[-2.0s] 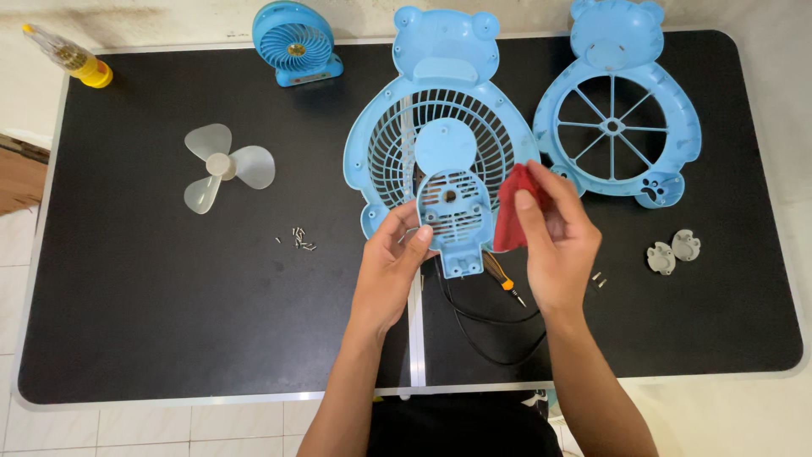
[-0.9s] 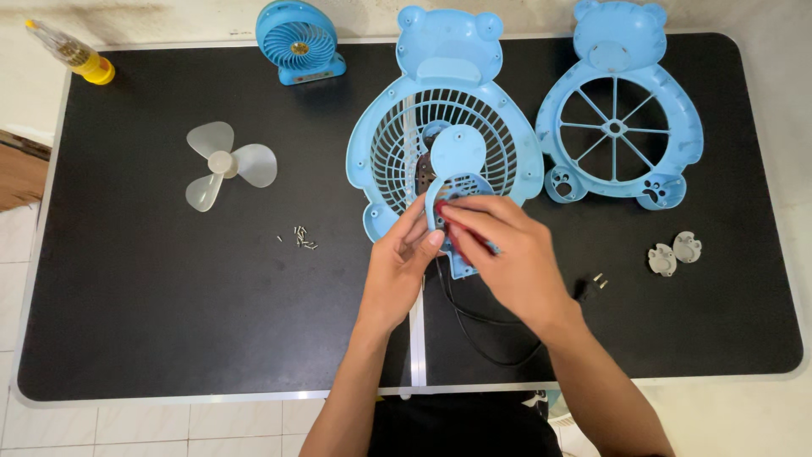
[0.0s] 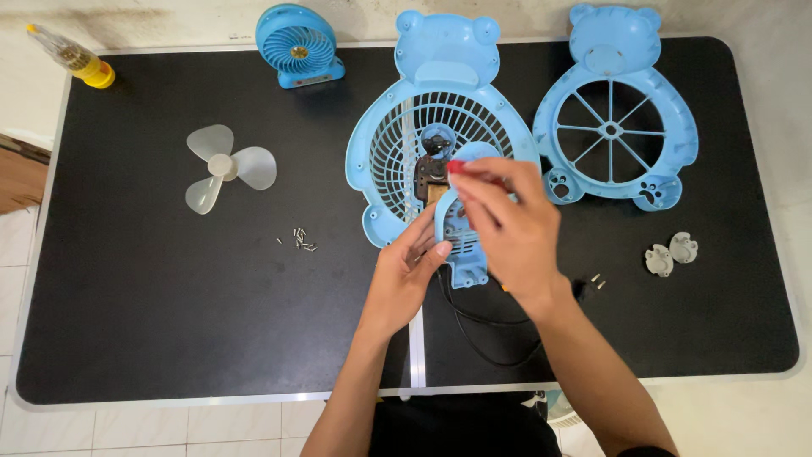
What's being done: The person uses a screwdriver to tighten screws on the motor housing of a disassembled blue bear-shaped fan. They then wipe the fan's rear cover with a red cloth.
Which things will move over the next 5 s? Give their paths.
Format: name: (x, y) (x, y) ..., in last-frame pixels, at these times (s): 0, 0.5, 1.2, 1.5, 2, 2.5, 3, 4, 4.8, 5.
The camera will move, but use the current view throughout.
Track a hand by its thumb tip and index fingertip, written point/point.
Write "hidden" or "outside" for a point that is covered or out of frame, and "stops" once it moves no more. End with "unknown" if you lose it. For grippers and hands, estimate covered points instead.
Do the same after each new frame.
red cloth: (459, 169) (483, 188) (484, 195) (492, 182) (472, 213) (465, 221) (466, 214) (450, 226) (457, 234) (466, 245)
small blue slotted motor cover: (464, 213) (464, 213) (467, 210) (472, 217) (462, 199) (465, 199) (452, 192) stops
left hand: (448, 244)/(443, 201) (444, 243)/(438, 200) (448, 243)/(442, 202) (454, 247)/(448, 203) (445, 235)/(434, 192) (449, 235)/(440, 192) (435, 228)/(423, 190) stops
right hand: (462, 189)/(459, 174) (471, 191)/(477, 166) (473, 195)/(480, 169) (478, 180)/(491, 150) (457, 210)/(465, 193) (455, 219)/(456, 194) (462, 224)/(457, 197) (452, 239)/(448, 218) (453, 250)/(451, 227) (456, 257)/(456, 235)

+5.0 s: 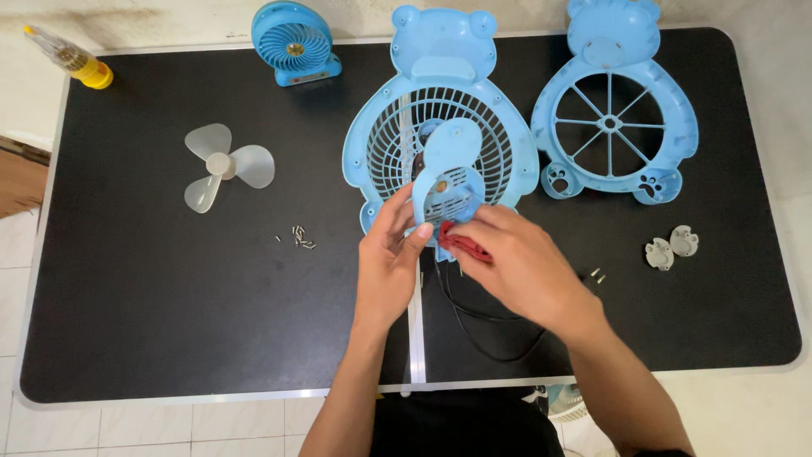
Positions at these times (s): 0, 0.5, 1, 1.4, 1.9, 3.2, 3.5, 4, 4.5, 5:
red cloth: (462, 242) (462, 231) (453, 234) (451, 228) (453, 226) (455, 203) (468, 187) (454, 207) (458, 215) (467, 234)
left hand: (430, 225)/(417, 182) (429, 216)/(413, 174) (428, 220)/(412, 179) (427, 221)/(416, 181) (428, 224)/(415, 184) (444, 231)/(435, 189) (437, 227)/(426, 184) (428, 222)/(414, 181) stops
right hand: (453, 254)/(452, 233) (464, 243)/(455, 223) (449, 244)/(447, 226) (445, 238)/(442, 215) (447, 240)/(444, 216) (453, 215)/(448, 191) (475, 208)/(467, 182) (465, 232)/(457, 205) (468, 240)/(459, 209) (468, 243)/(461, 215)

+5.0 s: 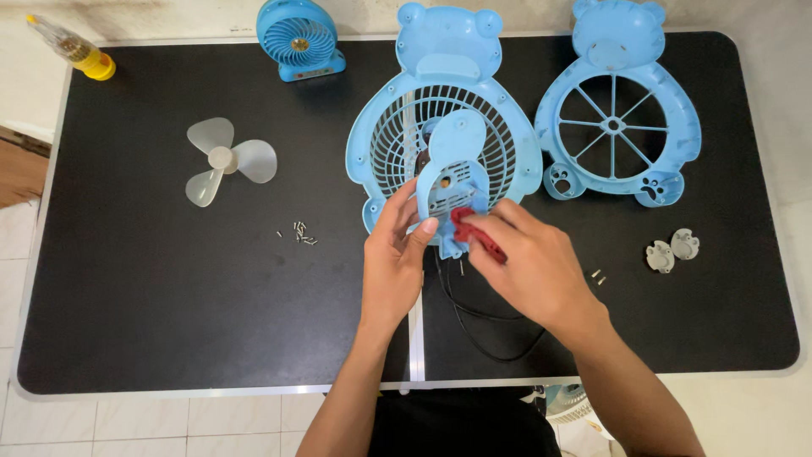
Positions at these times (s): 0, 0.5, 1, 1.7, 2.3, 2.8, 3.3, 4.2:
red cloth: (472, 232) (473, 209) (474, 205) (458, 205) (585, 180) (563, 232) (572, 231) (582, 232)
small blue slotted motor cover: (452, 185) (449, 183) (451, 184) (464, 187) (437, 184) (445, 187) (454, 189) (465, 199)
left hand: (435, 218)/(420, 178) (431, 219)/(416, 178) (432, 219)/(417, 178) (444, 224)/(436, 186) (413, 213)/(405, 180) (422, 213)/(413, 182) (430, 215)/(422, 183) (440, 214)/(450, 189)
right hand: (473, 242)/(467, 214) (483, 234)/(475, 202) (484, 224)/(476, 194) (458, 220)/(458, 194) (583, 185)/(606, 175) (568, 232)/(579, 226) (564, 216)/(583, 200) (464, 257)/(487, 154)

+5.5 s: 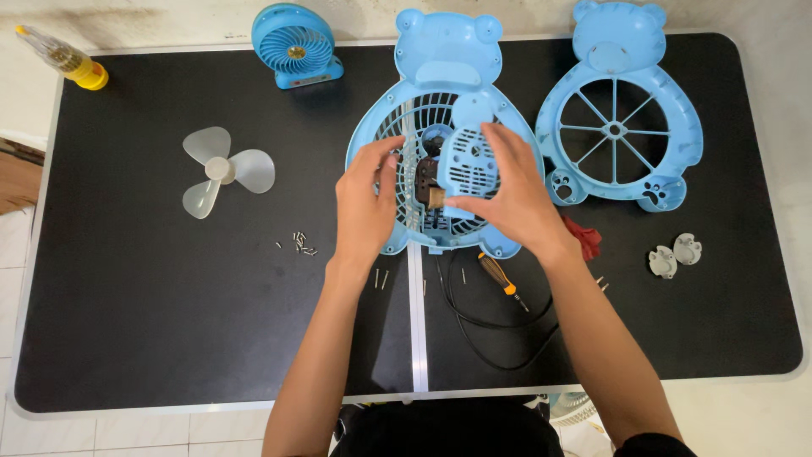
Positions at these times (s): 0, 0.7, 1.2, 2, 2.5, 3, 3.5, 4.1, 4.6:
small blue slotted motor cover: (469, 163) (442, 176) stops
left hand: (391, 159)/(398, 141) (433, 199)/(433, 150) (435, 208)/(431, 154) (425, 215)/(430, 156) (426, 217)/(429, 158) (423, 212)/(432, 156) (426, 214)/(430, 159) stops
right hand: (451, 208)/(487, 125) (433, 217)/(451, 141) (432, 223)/(450, 146) (445, 221)/(451, 146) stops

